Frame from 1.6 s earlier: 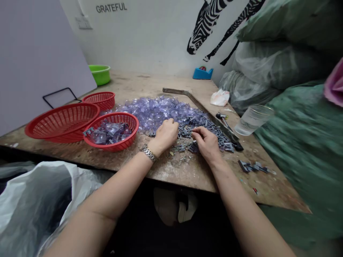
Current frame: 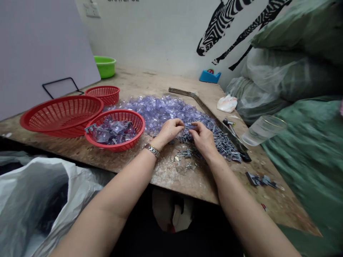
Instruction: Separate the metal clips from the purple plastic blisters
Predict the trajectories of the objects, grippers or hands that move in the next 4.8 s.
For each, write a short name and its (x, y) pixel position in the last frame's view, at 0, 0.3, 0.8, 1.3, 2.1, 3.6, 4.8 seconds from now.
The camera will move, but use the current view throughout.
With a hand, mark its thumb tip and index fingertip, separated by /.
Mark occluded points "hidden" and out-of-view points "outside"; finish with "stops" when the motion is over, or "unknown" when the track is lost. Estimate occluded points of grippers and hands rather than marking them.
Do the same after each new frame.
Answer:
translucent purple plastic blister: (184, 126) (185, 132) (181, 128) (181, 129) (186, 129) (188, 129) (191, 129)
left hand: (182, 128)/(184, 129) (185, 134)/(185, 135) (180, 127)/(180, 130) (182, 127)/(181, 130) (185, 127)/(183, 127) (189, 128)/(186, 130) (192, 128)/(190, 130)
right hand: (190, 131)/(188, 126) (190, 133)/(188, 134) (187, 133)/(187, 134) (191, 133)/(192, 135) (193, 131)/(193, 131) stops

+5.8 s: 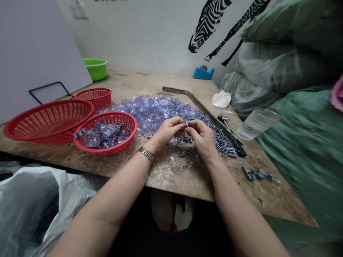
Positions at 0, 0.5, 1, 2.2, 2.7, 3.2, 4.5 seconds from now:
translucent purple plastic blister: hidden hidden hidden hidden hidden (175, 133) (180, 128)
left hand: (186, 126)/(184, 128) (186, 127)/(183, 130) (187, 125)/(185, 128) (183, 119)/(181, 120) (128, 89)/(134, 85) (175, 131)/(174, 134) (177, 130)/(181, 129)
right hand: (186, 128)/(187, 126) (187, 127)/(189, 129) (187, 127)/(192, 124) (191, 124)/(193, 120) (178, 136)/(174, 134) (176, 138)/(174, 138) (182, 131)/(179, 129)

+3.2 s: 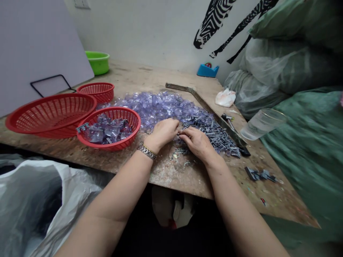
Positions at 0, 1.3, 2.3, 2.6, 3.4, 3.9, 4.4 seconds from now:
translucent purple plastic blister: (179, 131) (184, 125) (173, 113) (173, 113) (181, 124) stops
small grey clip: hidden hidden hidden (169, 133) (185, 127) stops
left hand: (179, 129)/(178, 131) (182, 127)/(185, 127) (173, 112)/(172, 114) (173, 112)/(171, 114) (184, 122)/(179, 123) (184, 124)/(181, 125) (181, 122)/(180, 123)
right hand: (180, 135)/(177, 136) (186, 129)/(183, 127) (173, 136)/(171, 137) (169, 140)/(168, 141) (186, 124)/(188, 130) (186, 125)/(188, 131) (188, 126)/(188, 127)

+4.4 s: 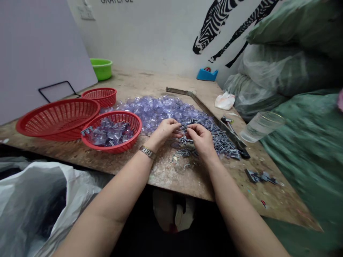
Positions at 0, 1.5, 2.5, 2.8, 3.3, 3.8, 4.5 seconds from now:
translucent purple plastic blister: (181, 128) (183, 127) (186, 128) stops
left hand: (181, 125)/(180, 126) (184, 121)/(184, 129) (186, 126)/(185, 130) (188, 127)/(186, 130) (186, 127)/(185, 131) (186, 128)/(184, 133) (185, 122)/(185, 128)
right hand: (187, 129)/(187, 130) (189, 128)/(193, 128) (190, 127)/(194, 128) (190, 127)/(194, 128) (190, 127)/(194, 129) stops

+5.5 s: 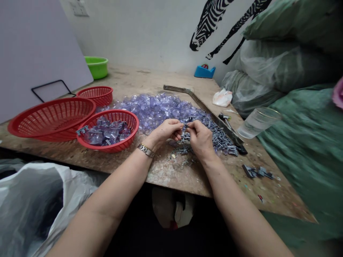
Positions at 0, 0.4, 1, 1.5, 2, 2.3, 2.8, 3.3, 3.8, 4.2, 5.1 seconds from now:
translucent purple plastic blister: (184, 127) (182, 128) (183, 125) (186, 126) (186, 125) (187, 125) (187, 124) (189, 122) (171, 120) hidden hidden
small grey clip: (186, 126) (184, 127) (184, 123) (187, 125) (188, 123) (189, 123) (189, 122) (190, 121) (173, 118) (105, 108) hidden
left hand: (184, 126)/(181, 130) (184, 124)/(181, 130) (183, 127)/(182, 131) (185, 128)/(183, 132) (189, 128)/(185, 133) (188, 129)/(184, 132) (185, 128)/(183, 131) (186, 125)/(185, 128) (175, 118)/(171, 122) (113, 110)/(115, 112) (173, 143)/(175, 146)
right hand: (189, 129)/(188, 131) (186, 128)/(187, 130) (184, 127)/(184, 124) (185, 130)/(186, 127) (185, 127)/(189, 129) (185, 127)/(189, 127) (188, 127)/(189, 125) (188, 125)/(192, 118) (190, 125)/(190, 121) (178, 138)/(175, 138) (178, 138)/(177, 140)

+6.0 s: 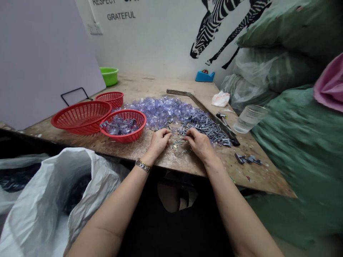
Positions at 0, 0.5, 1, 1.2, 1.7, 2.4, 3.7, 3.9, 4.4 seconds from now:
translucent purple plastic blister: (171, 133) (171, 133) (172, 134) (172, 134) (171, 134) (173, 134) (182, 136) (185, 134) (190, 128)
small grey clip: hidden hidden hidden hidden hidden (189, 135) (187, 137) (190, 135) (192, 127)
left hand: (171, 134)/(171, 137) (172, 135)/(172, 138) (172, 136)/(172, 138) (172, 135)/(172, 138) (172, 135)/(171, 138) (173, 136)/(173, 138) (184, 134)/(179, 135) (187, 134)/(182, 134) (192, 128)/(186, 129)
right hand: (185, 137)/(184, 138) (189, 138)/(187, 137) (189, 136)/(188, 131) (188, 136)/(186, 133) (195, 133)/(195, 134) (190, 136)/(187, 137) (188, 135)/(188, 137) (190, 134)/(190, 136) (193, 128)/(195, 131)

